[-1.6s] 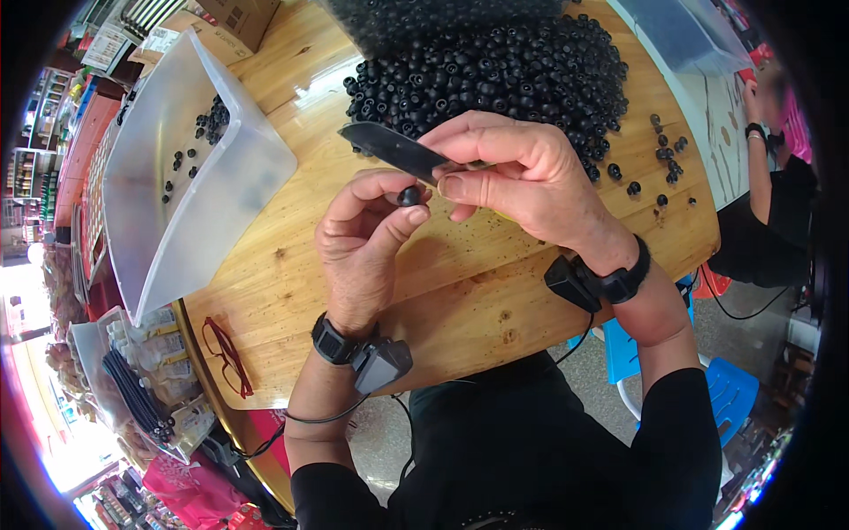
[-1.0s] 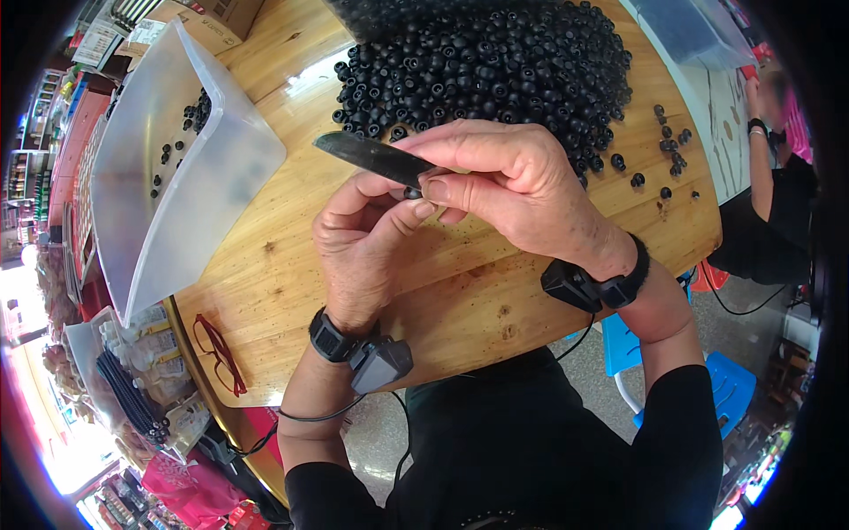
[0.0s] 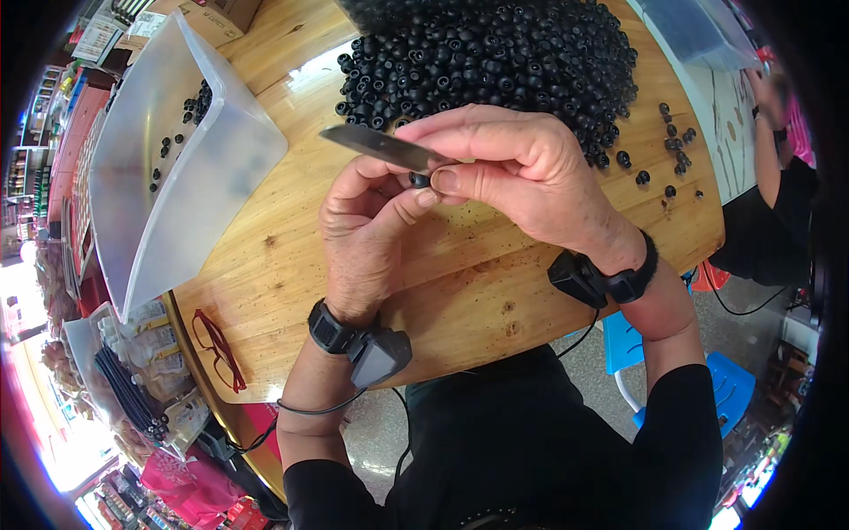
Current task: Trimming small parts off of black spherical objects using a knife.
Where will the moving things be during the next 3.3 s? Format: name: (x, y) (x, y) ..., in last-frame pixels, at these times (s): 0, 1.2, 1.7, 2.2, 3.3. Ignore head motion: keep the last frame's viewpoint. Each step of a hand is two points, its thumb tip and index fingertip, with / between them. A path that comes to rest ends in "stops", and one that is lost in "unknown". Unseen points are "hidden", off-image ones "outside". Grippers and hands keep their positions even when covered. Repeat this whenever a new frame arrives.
knife with yellow handle: (427, 160) (430, 171) (438, 147) (435, 141) (423, 157)
left hand: (428, 192)/(411, 160) (434, 195)/(417, 162) (438, 203)/(424, 165) (435, 200)/(430, 162) (417, 186)/(409, 151)
right hand: (440, 176)/(418, 151) (442, 179)/(420, 158) (448, 166)/(430, 143) (445, 158)/(432, 138) (446, 170)/(423, 150)

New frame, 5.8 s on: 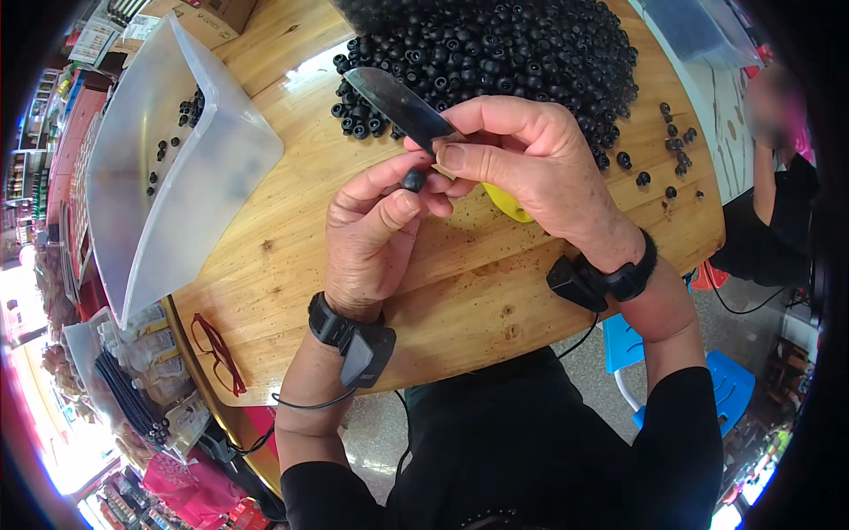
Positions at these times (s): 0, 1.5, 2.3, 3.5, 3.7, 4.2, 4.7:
knife with yellow handle: (435, 134) (678, 41) (676, 61) (556, 89) (539, 97) (438, 159) (444, 156)
black round bead: hidden hidden hidden (415, 163) (429, 170) (413, 186) (395, 187)
left hand: (410, 200)/(422, 148) (503, 210)/(505, 199) (563, 178)/(581, 126) (421, 168)/(414, 154) (436, 187)/(431, 161) (427, 203)/(410, 163) (403, 205)/(396, 161)
right hand: (446, 154)/(426, 138) (699, 35)/outside (692, 63)/(671, 21) (564, 77)/(528, 63) (548, 97)/(512, 85) (450, 182)/(425, 160) (457, 180)/(427, 161)

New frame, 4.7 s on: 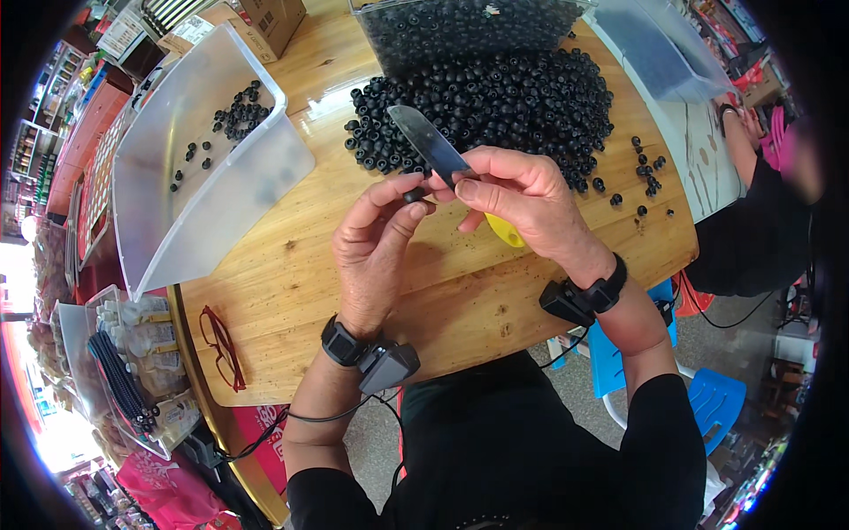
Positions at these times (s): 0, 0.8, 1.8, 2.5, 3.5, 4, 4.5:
knife with yellow handle: (455, 170) (455, 187) (446, 199) (449, 195) (452, 194) (450, 202) (458, 186)
black round bead: (414, 195) (435, 208) (441, 214) (440, 211) (446, 216) stops
left hand: (419, 210)/(417, 174) (431, 220)/(431, 188) (435, 220)/(435, 191) (432, 225)/(435, 196) (450, 228)/(453, 205) stops
right hand: (464, 187)/(441, 174) (465, 205)/(448, 184) (458, 211)/(439, 193) (461, 210)/(443, 192) (468, 209)/(450, 196) (462, 210)/(450, 197) (467, 200)/(454, 190)

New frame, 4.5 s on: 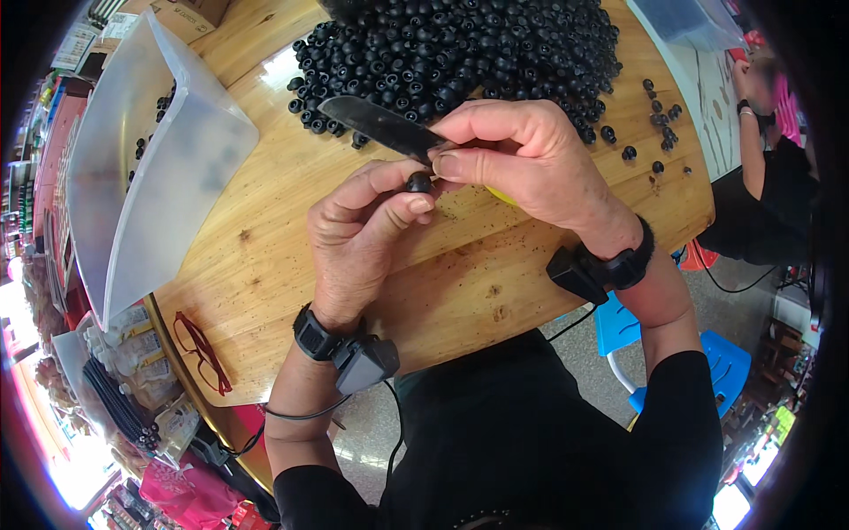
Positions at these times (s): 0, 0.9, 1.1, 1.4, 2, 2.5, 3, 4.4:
knife with yellow handle: (427, 146) (420, 150) (431, 134) (434, 125) (452, 105) (447, 98) (441, 108) (439, 139)
black round bead: (419, 183) (422, 189) (411, 181) (403, 179) (142, 69) hidden hidden hidden
black round bead: hidden hidden hidden hidden hidden (344, 146) (393, 150) (426, 179)
left hand: (425, 203)/(424, 173) (425, 209)/(425, 176) (417, 201)/(418, 159) (413, 202)/(410, 159) (142, 87)/(120, 57) (357, 151)/(347, 138) (393, 164)/(389, 144) (430, 200)/(429, 161)
right hand: (441, 164)/(423, 152) (440, 165)/(429, 151) (441, 153)/(426, 138) (446, 145)/(425, 126) (459, 123)/(437, 107) (451, 115)/(432, 103) (448, 128)/(430, 113) (451, 156)/(438, 146)

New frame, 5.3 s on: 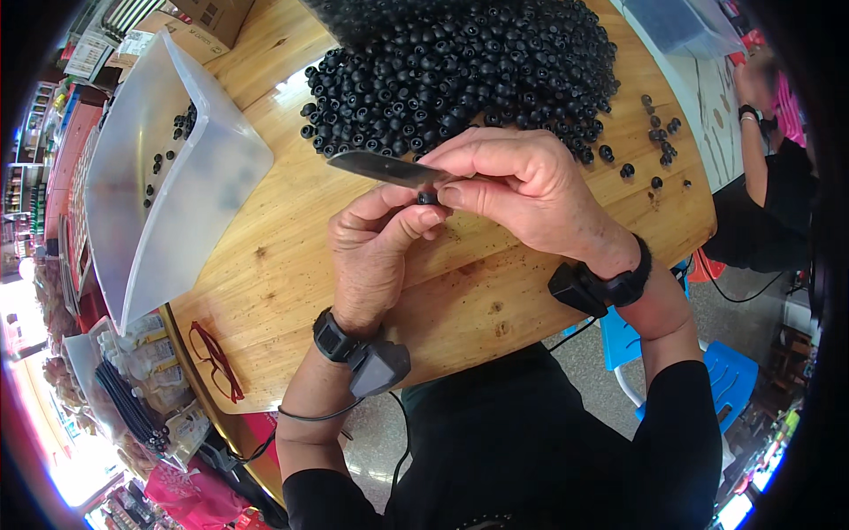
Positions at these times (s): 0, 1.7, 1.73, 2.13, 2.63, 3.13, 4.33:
knife with yellow handle: (427, 178) (439, 154) (440, 154) (468, 105) (484, 90) (475, 96) (447, 143)
black round bead: (426, 197) (423, 203) (424, 203) (388, 196) hidden hidden hidden
left hand: (431, 211)/(430, 183) (425, 227)/(426, 175) (425, 227)/(426, 175) (399, 213)/(387, 171) (153, 130)/(137, 105) (422, 172)/(414, 162) (410, 186)/(420, 156)
right hand: (444, 190)/(430, 177) (450, 171)/(436, 158) (451, 172)/(437, 158) (470, 118)/(449, 102) (487, 95)/(463, 81) (476, 106)/(455, 91) (457, 157)/(444, 141)

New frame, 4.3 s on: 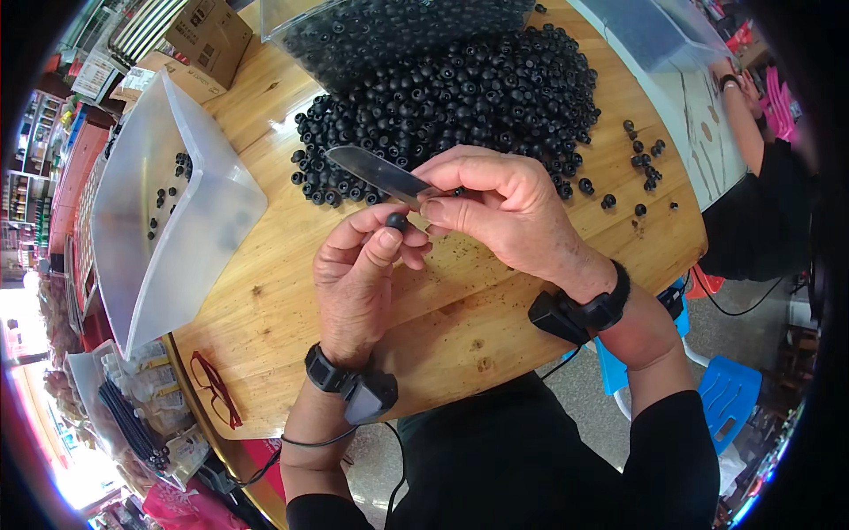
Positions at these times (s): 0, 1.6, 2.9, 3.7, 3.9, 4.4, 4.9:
knife with yellow handle: (419, 193) (410, 206) (420, 197) (426, 179) (429, 179) (423, 177) (438, 162)
black round bead: (397, 223) (409, 229) (423, 235) (416, 232) (413, 230) (367, 224) hidden
left hand: (388, 234)/(398, 205) (411, 237)/(416, 222) (426, 246)/(430, 228) (417, 241)/(429, 211) (413, 239)/(425, 206) (370, 237)/(372, 200) (155, 166)/(148, 153)
right hand: (429, 207)/(416, 192) (426, 213)/(413, 199) (431, 207)/(417, 201) (432, 196)/(420, 188) (435, 193)/(419, 182) (429, 191)/(414, 181) (437, 171)/(423, 161)

